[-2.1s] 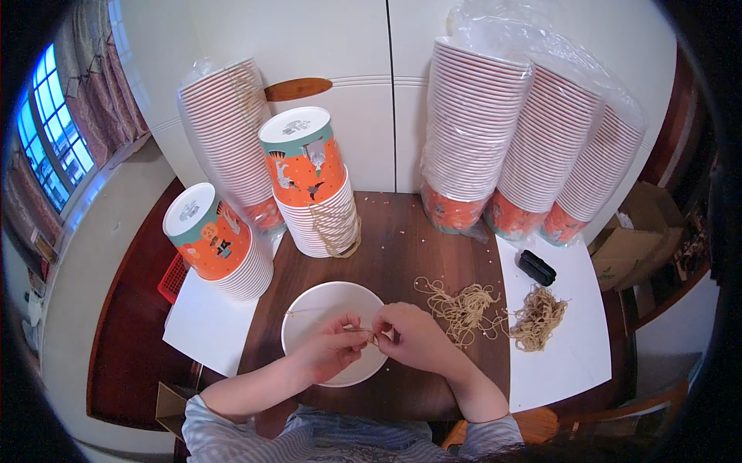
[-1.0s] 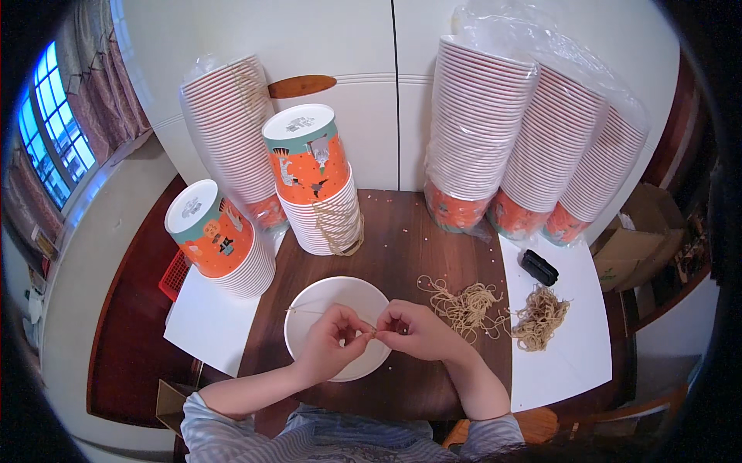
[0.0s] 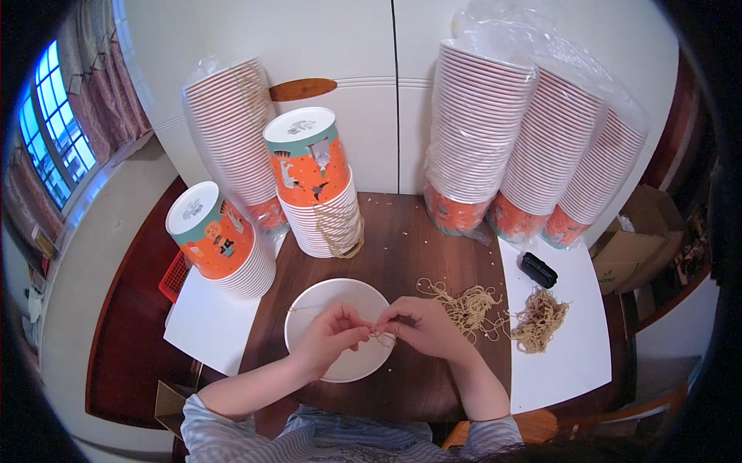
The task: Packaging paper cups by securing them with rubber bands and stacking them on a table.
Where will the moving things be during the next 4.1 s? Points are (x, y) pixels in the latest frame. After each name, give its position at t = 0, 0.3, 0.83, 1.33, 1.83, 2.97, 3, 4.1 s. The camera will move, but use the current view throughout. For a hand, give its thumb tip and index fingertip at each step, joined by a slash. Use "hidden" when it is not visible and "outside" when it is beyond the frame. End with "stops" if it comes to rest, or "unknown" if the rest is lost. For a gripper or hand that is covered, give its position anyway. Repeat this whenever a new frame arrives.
tan elastic string: (374, 332) (373, 332) (371, 331) (370, 332) (366, 334) (359, 334) stops
left hand: (366, 332)/(357, 323) (377, 349)/(378, 344) (371, 338)/(368, 335) (365, 334)/(366, 329) (355, 335)/(351, 334) (348, 327)/(348, 328) (347, 328)/(348, 328) (354, 331)/(358, 330)
right hand: (383, 330)/(381, 322) (385, 327)/(381, 319) (380, 326)/(379, 320) (380, 325)/(381, 321) (377, 327)/(377, 326) (371, 331)/(370, 328) (371, 331)/(369, 328) (368, 326)/(368, 323)

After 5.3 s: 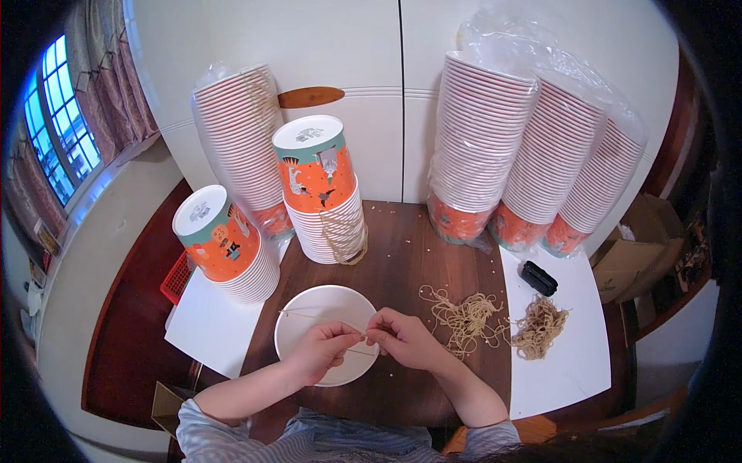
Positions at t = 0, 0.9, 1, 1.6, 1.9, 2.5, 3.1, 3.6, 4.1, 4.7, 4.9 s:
tan elastic string: (363, 337) (363, 336) (364, 335) (362, 336) (361, 335) (350, 350) (356, 341) (353, 329) (363, 334) (383, 366) (390, 370)
left hand: (356, 336)/(358, 337) (357, 334)/(359, 336) (357, 333)/(359, 336) (356, 340)/(354, 339) (357, 345)/(362, 341) (367, 390)/(379, 372) (349, 346)/(348, 343) (329, 325)/(330, 325) (320, 321)/(324, 321) (368, 373)/(378, 366) (386, 376)/(394, 367)
right hand: (370, 332)/(369, 330) (369, 330)/(371, 330) (369, 330)/(371, 329) (369, 326)/(368, 327) (371, 326)/(364, 321) (365, 353)/(357, 335) (362, 348)/(362, 338) (379, 344)/(381, 339) (406, 359)/(408, 354) (387, 371)/(394, 352) (397, 376)/(394, 368)

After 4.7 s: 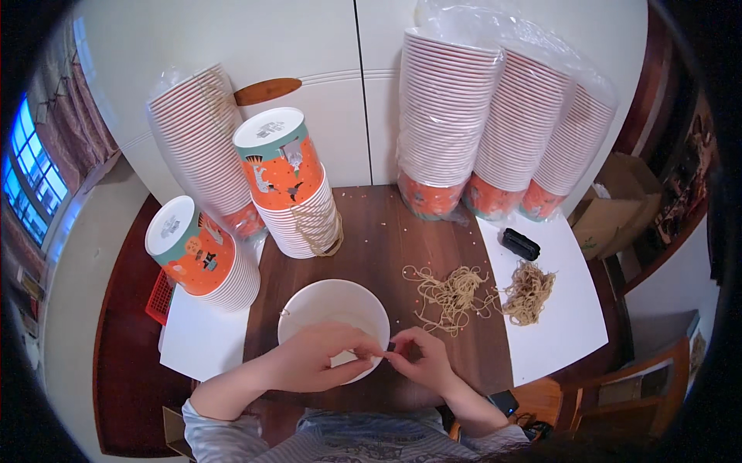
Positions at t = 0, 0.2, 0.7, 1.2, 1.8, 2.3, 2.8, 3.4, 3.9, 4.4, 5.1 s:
orange printed paper cup: (334, 330) (334, 330) (334, 330) (337, 336) (336, 334) (333, 336) (322, 342) (312, 319) (318, 255) (320, 244) (311, 238)
tan elastic string: (380, 354) (388, 357) (360, 372) (356, 381) (351, 381) (353, 377) (327, 381) (332, 355) (332, 318) (345, 327) (355, 317)
left hand: (368, 366)/(376, 357) (386, 365)/(392, 354) (391, 401)/(399, 396) (383, 417)/(397, 411) (376, 420)/(394, 418) (381, 418)/(402, 413) (322, 396)/(327, 379) (305, 325)/(292, 284) (277, 242)/(278, 221) (268, 232)/(271, 212) (268, 240)/(259, 208)
right hand: (385, 358)/(388, 338) (396, 361)/(391, 354) (396, 369)/(384, 373) (390, 354)/(385, 357) (387, 354)/(383, 358) (392, 348)/(390, 346) (389, 394)/(372, 384) (400, 355)/(385, 349) (400, 309)/(417, 279) (392, 309)/(394, 297) (364, 314)/(382, 297)

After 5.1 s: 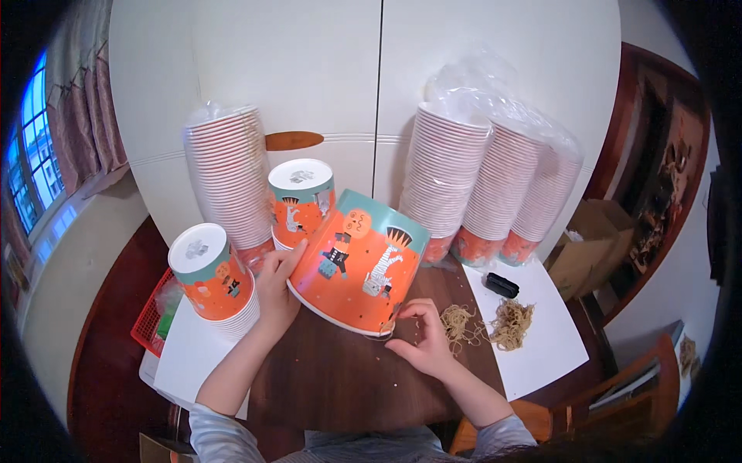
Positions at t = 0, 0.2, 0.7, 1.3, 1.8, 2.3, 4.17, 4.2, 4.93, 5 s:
orange printed paper cup: (358, 265) (370, 240) (348, 138) (308, 157) (303, 185) (305, 195) stops
tan elastic string: (381, 335) (402, 308) (375, 189) (327, 198) (326, 229) (326, 239) hidden hidden hidden hidden
left hand: (303, 271)/(303, 241) (311, 245)/(307, 213) (292, 164)/(298, 129) (271, 164)/(276, 154) (287, 201)/(274, 183) (292, 217)/(274, 198) (334, 321)/(320, 304) (332, 320)/(318, 304) (284, 306)/(290, 303) (267, 306)/(284, 305)
right hand: (387, 334)/(403, 318) (391, 303)/(405, 294) (386, 194)/(387, 186) (338, 205)/(333, 194) (339, 231)/(333, 220) (340, 243)/(333, 232) (348, 272)/(350, 266) (349, 274)/(350, 268) (216, 275)/(215, 262) (217, 272)/(219, 262)

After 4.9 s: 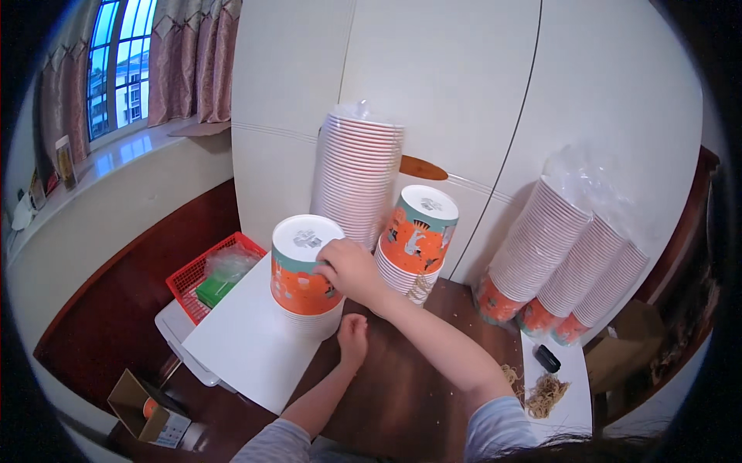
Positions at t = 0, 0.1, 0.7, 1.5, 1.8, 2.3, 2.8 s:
orange printed paper cup: (308, 265) (307, 265) (311, 258) (418, 341) (406, 351) (398, 344) (402, 342)
left hand: (359, 319)/(365, 319) (342, 315)/(357, 318) (321, 313)/(349, 315) (378, 328)/(384, 315) (376, 335)/(377, 328) (367, 337)/(375, 320) (380, 347)/(379, 328)
right hand: (319, 272)/(322, 258) (320, 269)/(326, 259) (327, 251)/(333, 246) (471, 350)/(464, 353) (458, 357)/(453, 360) (475, 353)/(471, 348) (469, 381)/(472, 379)

